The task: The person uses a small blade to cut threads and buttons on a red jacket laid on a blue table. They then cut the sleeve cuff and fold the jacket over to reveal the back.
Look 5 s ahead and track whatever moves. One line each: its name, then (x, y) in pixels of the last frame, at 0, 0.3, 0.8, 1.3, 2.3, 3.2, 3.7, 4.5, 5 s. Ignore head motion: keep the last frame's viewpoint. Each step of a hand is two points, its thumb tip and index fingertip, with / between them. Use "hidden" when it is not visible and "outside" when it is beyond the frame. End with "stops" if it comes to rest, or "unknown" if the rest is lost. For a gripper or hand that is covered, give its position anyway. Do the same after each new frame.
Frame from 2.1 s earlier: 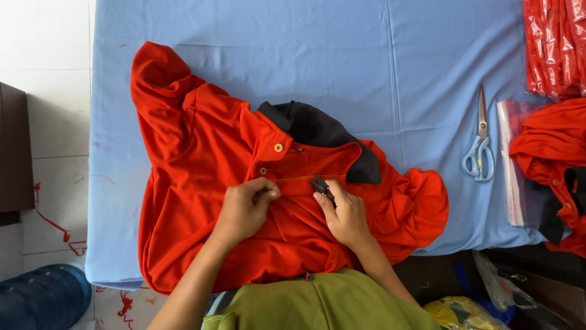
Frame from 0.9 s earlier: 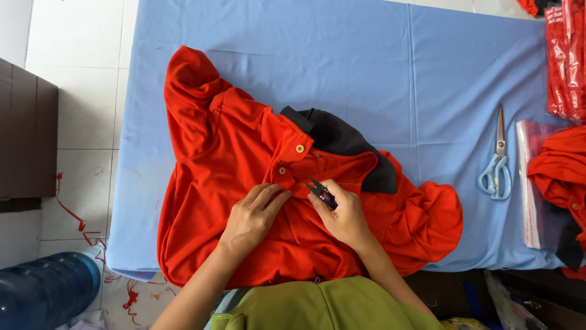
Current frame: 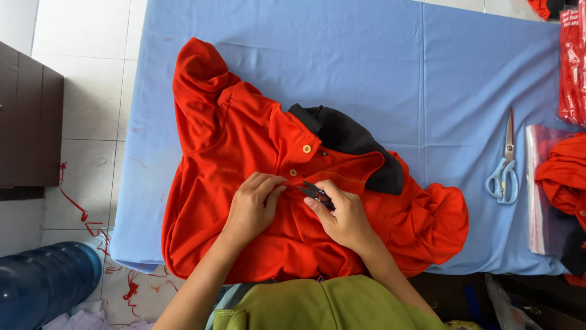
small black thread snips: (318, 194) (311, 190) (306, 188) (308, 190) (315, 190) (358, 220) (354, 209) (335, 204) (336, 205)
left hand: (284, 184)/(284, 182) (287, 184)/(287, 181) (285, 182)/(289, 182) (286, 183)/(288, 186) (285, 183)/(289, 185) (297, 205)/(296, 199) (318, 194)/(317, 196) (317, 195)/(314, 198) (309, 192)/(308, 196)
right hand: (307, 198)/(311, 193) (302, 194)/(308, 191) (300, 193)/(307, 192) (302, 193)/(309, 195) (305, 193)/(308, 193) (349, 215)/(342, 208) (342, 211)/(348, 204) (326, 206)/(333, 202) (326, 209)/(334, 204)

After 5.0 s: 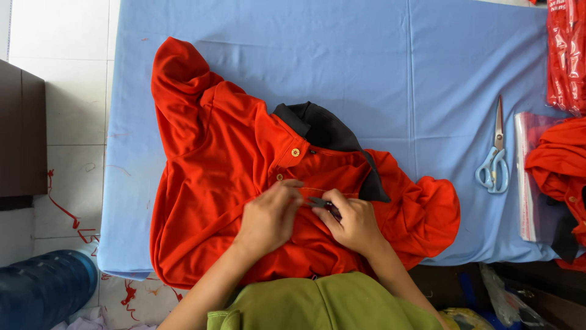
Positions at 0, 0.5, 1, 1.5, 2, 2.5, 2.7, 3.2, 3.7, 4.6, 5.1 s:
red polo shirt with black collar: (286, 190) (290, 191) (294, 194) (281, 202) (281, 203) stops
small black thread snips: (326, 205) (363, 194) (373, 194) (358, 187) (318, 193) (319, 196) (318, 196) (320, 196) (318, 198) (287, 185) (285, 187)
left hand: (296, 194)/(296, 198) (214, 144)/(195, 114) (240, 101)/(229, 98) (216, 169)/(208, 163) (284, 180)/(275, 177) (265, 179)/(266, 181) (265, 182)/(263, 185) (270, 183)/(272, 175) (277, 177)/(271, 179) (269, 181)/(265, 185) (268, 180)/(267, 185)
right hand: (316, 210)/(324, 204) (358, 198)/(351, 195) (344, 193)/(350, 187) (337, 198)/(343, 183) (297, 188)/(301, 184) (296, 187)/(301, 185) (296, 188)/(300, 185) (296, 188)/(300, 185) (295, 188)/(300, 184) (289, 192)/(296, 190) (290, 193)/(294, 192)

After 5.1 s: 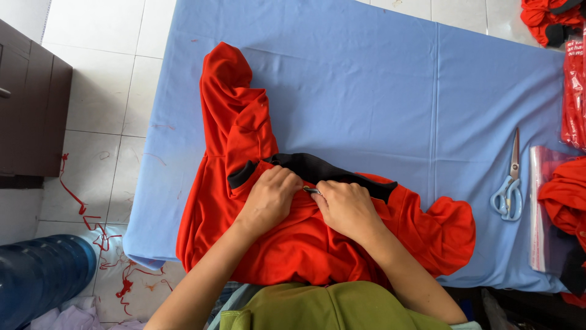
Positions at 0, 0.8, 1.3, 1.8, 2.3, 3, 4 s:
small black thread snips: (314, 191) (275, 176) (275, 176) (273, 177) (274, 177) (275, 176) (302, 163)
left hand: (300, 183)/(297, 188) (238, 151)/(243, 151) (257, 175)/(259, 168) (258, 173)/(256, 176) (256, 170)/(256, 167) (261, 169)/(261, 170) (163, 169)/(156, 155)
right hand: (318, 197)/(322, 197) (274, 181)/(278, 174) (274, 183)/(279, 174) (273, 181)/(278, 174) (275, 182)/(278, 177) (273, 180)/(277, 176) (303, 156)/(294, 162)

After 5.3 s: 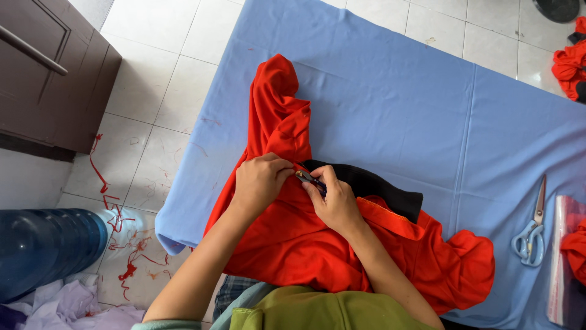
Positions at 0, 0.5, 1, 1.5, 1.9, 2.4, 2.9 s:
small black thread snips: (313, 181) (303, 176) (299, 175) (313, 172) (314, 175) (300, 180) (310, 184)
left hand: (289, 168)/(288, 170) (284, 167)/(282, 169) (285, 171)/(282, 171) (278, 163)/(279, 165) (287, 170)/(285, 171) (283, 172)/(281, 173) (268, 157)/(271, 159)
right hand: (305, 184)/(313, 177) (299, 184)/(307, 177) (296, 181)/(303, 175) (311, 172)/(314, 173) (307, 174)/(310, 173) (296, 185)/(304, 181) (302, 184)/(308, 178)

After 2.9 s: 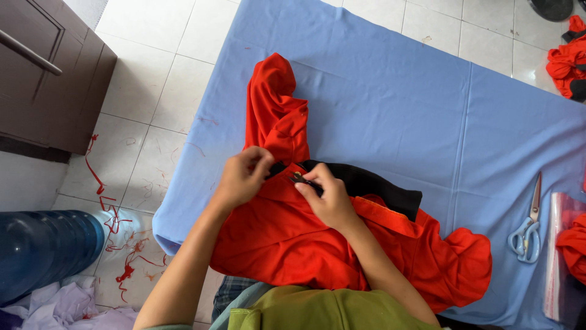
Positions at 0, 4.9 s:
red polo shirt with black collar: (322, 221) (338, 220)
small black thread snips: (309, 184) (390, 231)
right hand: (301, 184)/(307, 178) (371, 224)/(372, 215)

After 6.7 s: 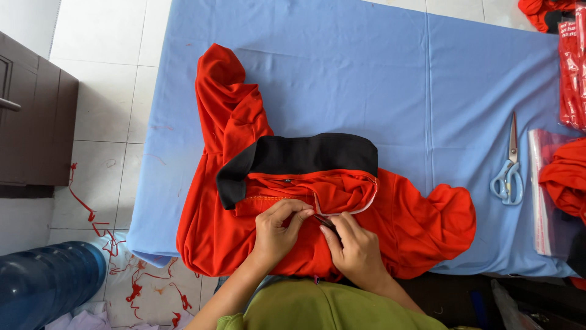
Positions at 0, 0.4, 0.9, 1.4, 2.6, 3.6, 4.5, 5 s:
small black thread snips: (329, 225) (334, 214) (340, 205) (339, 191) (351, 188) (333, 195) (329, 196) (343, 210)
left hand: (312, 212)/(311, 211) (320, 214)/(320, 214) (319, 198)/(317, 200) (305, 187)/(307, 191) (308, 186)/(310, 192) (314, 192)/(314, 198) (313, 189)/(312, 196) (286, 194)/(290, 198)
right hand: (324, 229)/(328, 221) (330, 218)/(335, 211) (319, 207)/(331, 197) (328, 187)/(330, 186) (328, 194)/(330, 188) (327, 198)/(336, 196) (322, 202)/(335, 205) (329, 216)/(341, 214)

